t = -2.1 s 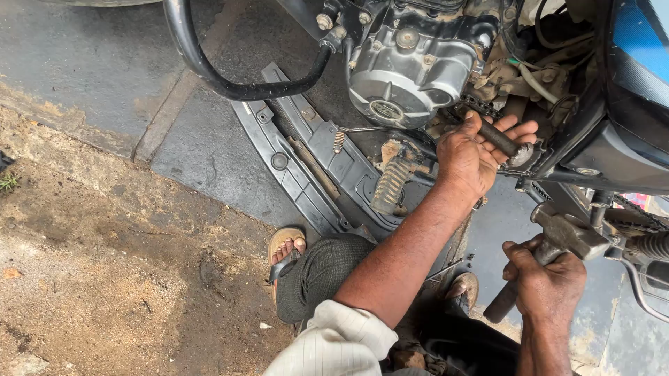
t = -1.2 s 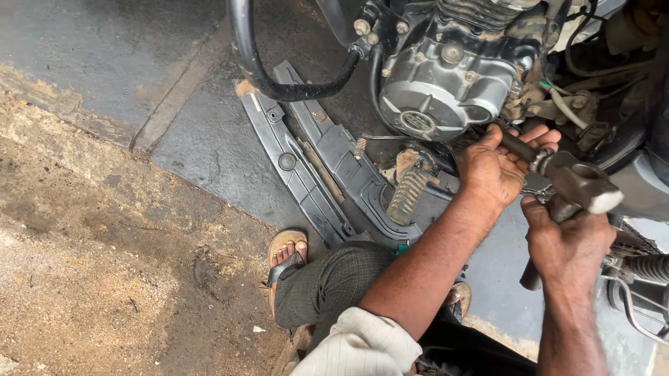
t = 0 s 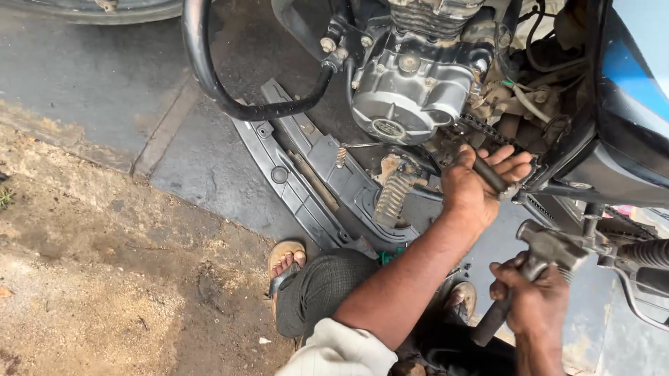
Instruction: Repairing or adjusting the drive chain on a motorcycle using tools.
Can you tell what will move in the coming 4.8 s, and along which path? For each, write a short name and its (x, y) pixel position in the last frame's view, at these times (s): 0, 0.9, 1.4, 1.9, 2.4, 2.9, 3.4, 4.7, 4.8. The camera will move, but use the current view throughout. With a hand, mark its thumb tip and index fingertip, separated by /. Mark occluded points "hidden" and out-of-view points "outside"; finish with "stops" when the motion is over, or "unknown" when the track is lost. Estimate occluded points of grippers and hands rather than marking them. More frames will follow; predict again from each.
short sledge hammer with metal handle: (536, 266) (491, 274) (489, 287) stops
steel chisel with mushroomed head: (487, 173) (469, 242) (446, 258) (428, 270) stops
small steel spanner: hidden hidden hidden (488, 209) (466, 151) (467, 151) (467, 155) hidden hidden
left hand: (462, 147)/(483, 153) (462, 264)/(454, 254) (430, 286)/(423, 278) (483, 195)/(485, 208) (456, 149)/(468, 155) (459, 144)/(467, 154) (458, 153)/(471, 154) (462, 152)/(466, 152) (462, 152)/(462, 148)
right hand: (503, 268)/(520, 265) (450, 259)/(457, 247) (442, 262)/(447, 262) (497, 220)/(498, 214) (482, 176)/(485, 168) (479, 170)/(486, 169) (481, 165)/(484, 165) (482, 172)/(485, 166) (480, 177)/(487, 168)

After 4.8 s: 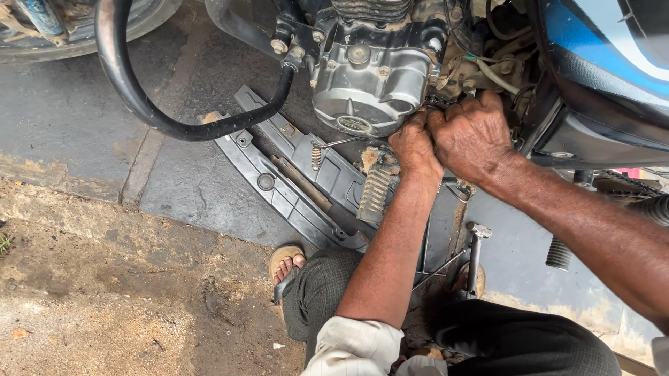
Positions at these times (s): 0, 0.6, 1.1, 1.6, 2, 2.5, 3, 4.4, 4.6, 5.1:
small steel spanner: hidden (428, 120) (438, 117) (448, 113) (441, 118) hidden hidden hidden hidden (412, 119)
left hand: (423, 112)/(423, 108) (419, 109)/(426, 112) (422, 102)/(433, 108) (424, 101)/(435, 107) (421, 107)/(435, 114) (417, 110)/(429, 117) (416, 117)/(429, 125) (386, 113)/(400, 111) (389, 114)/(403, 115) (402, 121)/(406, 136)
right hand: (440, 133)/(445, 124) (448, 132)/(453, 123) (440, 118)/(452, 118) (460, 132)/(474, 129) (453, 107)/(441, 131) (443, 105)/(439, 124) (332, 79)/(351, 89) (397, 103)/(404, 97) (397, 108)/(404, 107) (413, 116)/(406, 113)

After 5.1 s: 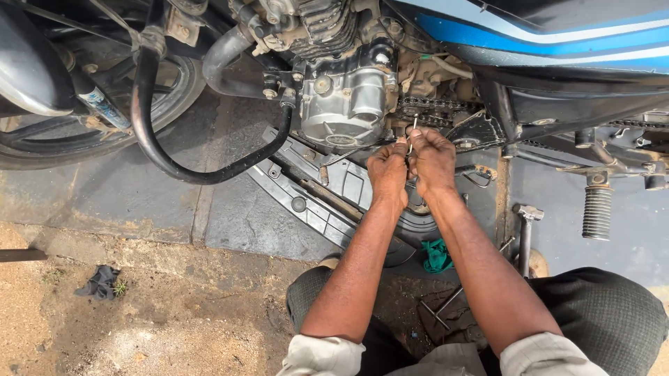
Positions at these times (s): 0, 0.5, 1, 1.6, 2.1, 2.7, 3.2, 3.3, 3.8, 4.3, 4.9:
small steel spanner: (413, 134) (417, 134) (417, 134) (423, 150) (425, 144) (433, 140) (425, 133) (425, 132) hidden hidden hidden
left hand: (403, 137)/(410, 150) (412, 151)/(415, 154) (411, 146)/(419, 162) (407, 151)/(417, 163) (415, 134)/(422, 136) (416, 131)/(424, 138) (420, 128)/(424, 135) (420, 127)/(423, 137) (418, 123)/(419, 131) (424, 122)/(434, 118) (423, 124)/(448, 121)
right hand: (414, 130)/(408, 129) (419, 130)/(410, 132) (415, 132)/(409, 132) (423, 146)/(422, 136) (429, 137)/(433, 138) (437, 142)/(443, 136) (441, 147)/(447, 141) (439, 145)/(446, 141) (432, 146)/(445, 131) (441, 137)/(451, 120) (432, 133)/(452, 140)

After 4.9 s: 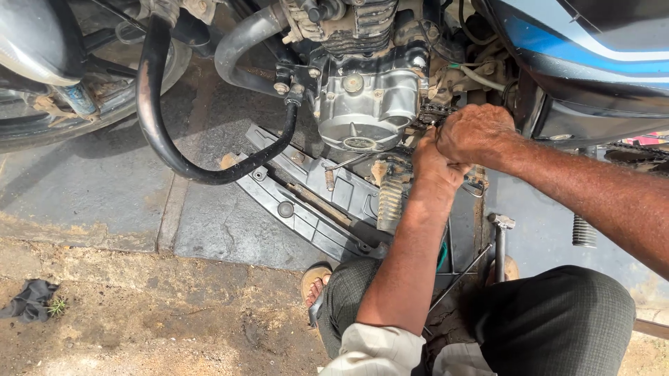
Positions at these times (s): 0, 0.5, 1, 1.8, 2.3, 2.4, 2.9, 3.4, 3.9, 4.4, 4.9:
steel chisel with mushroomed head: (438, 242) (438, 242) (438, 242) (438, 242) (438, 242) (438, 242) (438, 242) (438, 242) (438, 242) (437, 224) (436, 207)
small steel spanner: hidden hidden hidden hidden hidden hidden hidden (427, 169) (445, 196) (459, 217) (470, 234)
left hand: (430, 130)/(454, 129) (440, 131)/(449, 122) (448, 130)/(452, 119) (443, 127)/(459, 116) (434, 126)/(447, 122) (434, 124)/(445, 126) (435, 139)/(440, 144) (481, 158)/(483, 164) (510, 225)/(495, 224) (506, 241)/(497, 234) (488, 220)/(482, 214)
right hand: (446, 138)/(463, 147) (451, 130)/(470, 141) (449, 128)/(470, 136) (452, 127)/(479, 134) (460, 143)/(468, 131) (468, 151)/(474, 140) (475, 166)/(480, 159) (460, 236)/(462, 235) (432, 231)/(441, 232) (469, 227)/(459, 225) (490, 195)/(474, 200)

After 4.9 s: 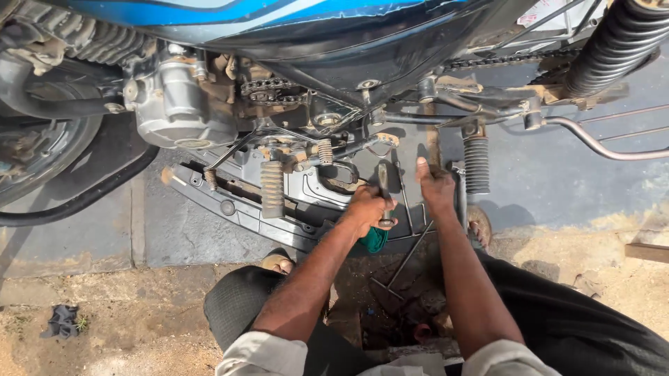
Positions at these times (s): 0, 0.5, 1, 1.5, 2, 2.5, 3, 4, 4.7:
short sledge hammer with metal handle: (461, 188) (459, 192) (404, 234) (389, 273) (393, 274) (394, 272) (397, 270) (362, 243) (305, 168)
steel chisel with mushroomed head: (384, 191) (348, 154) (373, 109) (373, 98) (376, 91) (377, 90) (384, 87) (385, 70) (410, 61)
left hand: (397, 206)/(396, 198) (334, 148)/(342, 146) (317, 99)/(338, 109) (317, 100)/(337, 103) (318, 96)/(336, 93) (324, 96)/(338, 94) (325, 93)/(345, 86) (329, 77)/(343, 71) (348, 69)/(367, 58)
right hand: (429, 169)/(420, 177) (462, 191)/(458, 194) (424, 218)/(427, 223) (425, 268)/(433, 268) (428, 273)/(437, 264) (428, 274)/(439, 258) (430, 274)/(441, 257) (398, 229)/(413, 218) (349, 147)/(361, 137)

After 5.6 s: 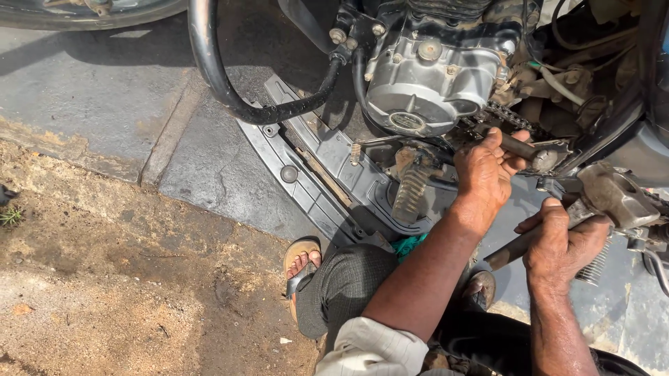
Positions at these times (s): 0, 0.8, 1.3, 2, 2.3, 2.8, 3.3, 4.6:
short sledge hammer with metal handle: (580, 212) (567, 235) (568, 237) (560, 212) (560, 210) (603, 263) (659, 332) (553, 238)
steel chisel with mushroomed head: (516, 146) (520, 155) (519, 156) (516, 153) (516, 151) (515, 146) (519, 142) (531, 156)
right hand: (555, 202)/(568, 205) (544, 229)/(556, 228) (545, 232)/(556, 230) (535, 205)/(532, 213) (536, 202)/(539, 204) unknown

